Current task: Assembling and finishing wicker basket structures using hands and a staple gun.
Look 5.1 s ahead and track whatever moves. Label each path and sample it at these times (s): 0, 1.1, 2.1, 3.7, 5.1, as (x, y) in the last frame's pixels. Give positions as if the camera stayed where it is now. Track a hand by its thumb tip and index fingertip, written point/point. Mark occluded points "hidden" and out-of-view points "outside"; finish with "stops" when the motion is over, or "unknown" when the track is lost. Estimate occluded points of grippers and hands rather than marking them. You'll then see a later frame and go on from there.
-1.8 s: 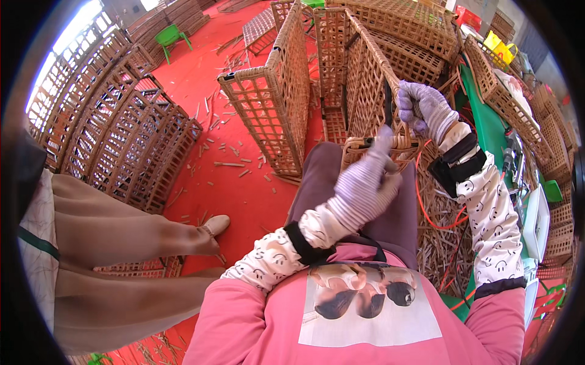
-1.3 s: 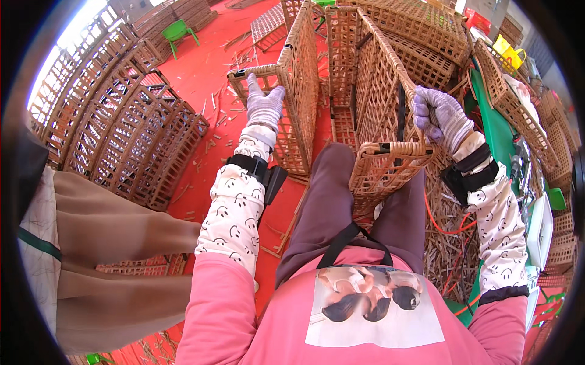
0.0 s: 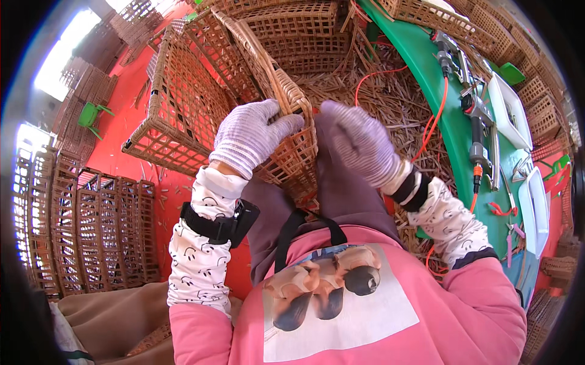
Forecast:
woven wicker basket panel: (272, 105) (252, 86) (266, 89) (268, 99) (267, 91)
flat rattan strip: hidden (233, 56) hidden (292, 133) hidden
left hand: (290, 121)/(282, 112) (296, 129)/(277, 111) (290, 138)/(292, 126) (284, 137)/(285, 117) (294, 132)/(290, 117)
right hand: (338, 126)/(325, 102) (255, 79)/(267, 81) (297, 146)/(301, 132) (302, 138)/(296, 132) (295, 118)/(293, 103)

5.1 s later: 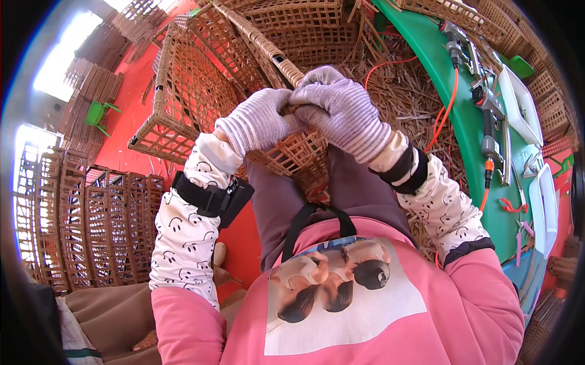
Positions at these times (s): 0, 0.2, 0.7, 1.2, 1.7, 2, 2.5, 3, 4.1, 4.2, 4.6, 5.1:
woven wicker basket panel: (274, 82) (280, 84) (271, 86) (279, 76) (260, 57) (253, 62) (243, 68) (239, 74) (285, 98) (288, 99) (292, 101) (296, 89)
flat rattan strip: hidden (324, 87) (330, 72) (324, 99) (268, 73) hidden hidden hidden (318, 139) (315, 127) (299, 119) (291, 107)
left hand: (303, 123)/(299, 108) (300, 127)/(299, 110) (303, 123)/(292, 111) (320, 120)/(306, 112) (314, 113)/(304, 108) (319, 112)/(316, 110) (330, 101)/(331, 99) (327, 107)/(328, 100) (300, 143)/(305, 123) (301, 131)/(301, 118) (288, 128)/(285, 121) (296, 105)/(297, 102)
right hand: (305, 109)/(301, 94) (336, 69)/(332, 66) (324, 84)/(315, 101) (336, 52)/(341, 90) (267, 82)/(278, 76) (280, 86)/(292, 81) (283, 80)/(290, 79) (284, 79)/(289, 80) (314, 149)/(318, 112) (316, 153)/(317, 114) (315, 134)/(325, 113) (312, 129)/(317, 95)

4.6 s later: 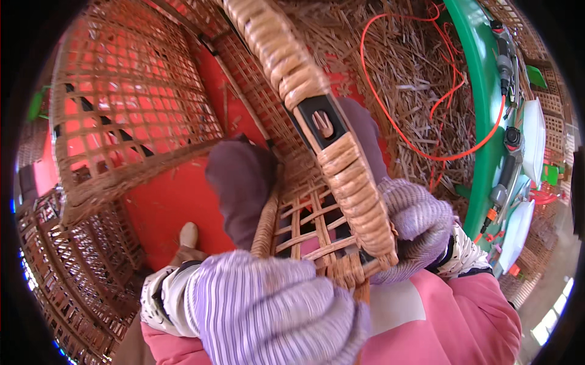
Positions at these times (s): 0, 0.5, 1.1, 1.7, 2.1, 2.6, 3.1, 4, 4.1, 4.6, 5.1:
woven wicker basket panel: (315, 155) (326, 133) (313, 109) (312, 211) (312, 154) (336, 153) (311, 202) (351, 169) (332, 174) (341, 182) (343, 178)
flat rattan strip: (363, 294) (354, 279) (427, 181) (437, 202) (393, 277) (398, 302) (258, 120) (339, 238) (341, 248) (355, 254) (329, 228)
left hand: (343, 303)/(345, 305) (357, 250)/(357, 240) (407, 230)/(382, 222) (416, 261)/(386, 244) (340, 226)/(316, 205) (361, 208)/(325, 186) (359, 260)/(367, 241) (329, 220)/(337, 205) (325, 219)/(325, 200) (333, 233)/(318, 189) (333, 229)/(344, 202)
right hand: (367, 272)/(388, 235) (369, 277)/(393, 226) (353, 240)/(389, 183) (372, 243)/(366, 229) (386, 294)/(362, 285) (424, 299)/(404, 303) (272, 157)/(306, 124) (349, 252)/(335, 227) (366, 251)/(346, 240) (363, 245)/(362, 243) (345, 234)/(335, 216)

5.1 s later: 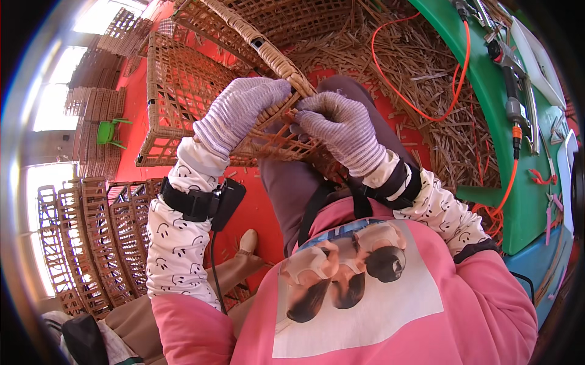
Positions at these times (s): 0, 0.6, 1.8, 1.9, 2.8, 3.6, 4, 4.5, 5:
woven wicker basket panel: (270, 68) (269, 66) (271, 59) (267, 54) (221, 55) (265, 65) (269, 58) (277, 59) (284, 55)
flat rattan strip: (291, 116) (291, 103) (296, 93) hidden hidden (290, 87) hidden hidden hidden
left hand: (280, 102)/(288, 90) (281, 104)/(292, 87) (285, 76)/(299, 86) (284, 80)/(297, 87) (304, 98)/(308, 95) (290, 103)/(297, 98) (303, 103)/(288, 89) (292, 101)/(287, 90) (290, 114)/(290, 87)
right hand: (302, 117)/(297, 111) (295, 106)/(296, 107) (299, 102)/(303, 96) (297, 98)/(303, 93) (304, 108)/(307, 94) (305, 87)/(304, 80) (293, 85)/(293, 72) (296, 111)/(312, 73) (296, 110)/(313, 70)

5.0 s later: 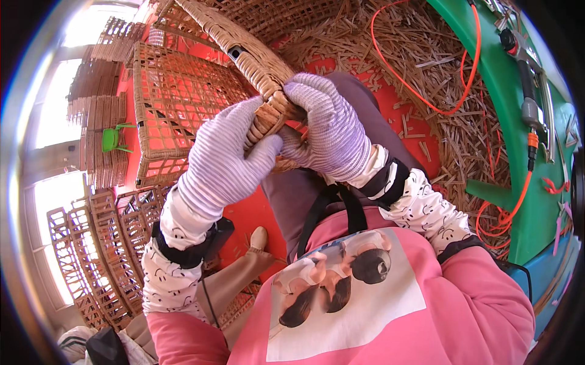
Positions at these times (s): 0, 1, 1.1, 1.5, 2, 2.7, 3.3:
woven wicker basket panel: (256, 73) (248, 79) (248, 79) (252, 77) (251, 86) (253, 87) (248, 91)
gray pneumatic staple gun: (528, 82) (528, 82) (528, 82) (528, 82) (528, 82) hidden (420, 164)
left hand: (272, 141)/(269, 109) (276, 133)/(258, 93) (274, 132)/(261, 99) (267, 96)/(274, 97) (260, 94)/(260, 113) (283, 81)/(287, 87) (287, 78)/(287, 84)
right hand: (279, 134)/(290, 90) (265, 118)/(294, 82) (267, 121)/(294, 83) (274, 126)/(290, 86) (510, 97)/(517, 79) unknown

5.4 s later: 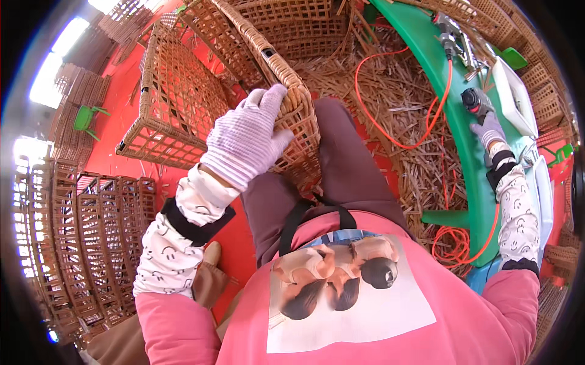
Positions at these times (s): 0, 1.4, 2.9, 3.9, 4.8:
woven wicker basket panel: (274, 91) (297, 81) (286, 87) (279, 100) (278, 91)
pink-handled snips: hidden hidden (464, 133) (327, 97) (502, 193)
left hand: (292, 127)/(278, 93) (267, 126)/(275, 88) (293, 111)/(294, 95) (280, 95)/(281, 89) (284, 117)/(272, 82)
right hand: (472, 126)/(488, 112) (503, 176)/(517, 166) (467, 153)/(472, 128) (340, 107)/(340, 73) (492, 159)/(505, 158)

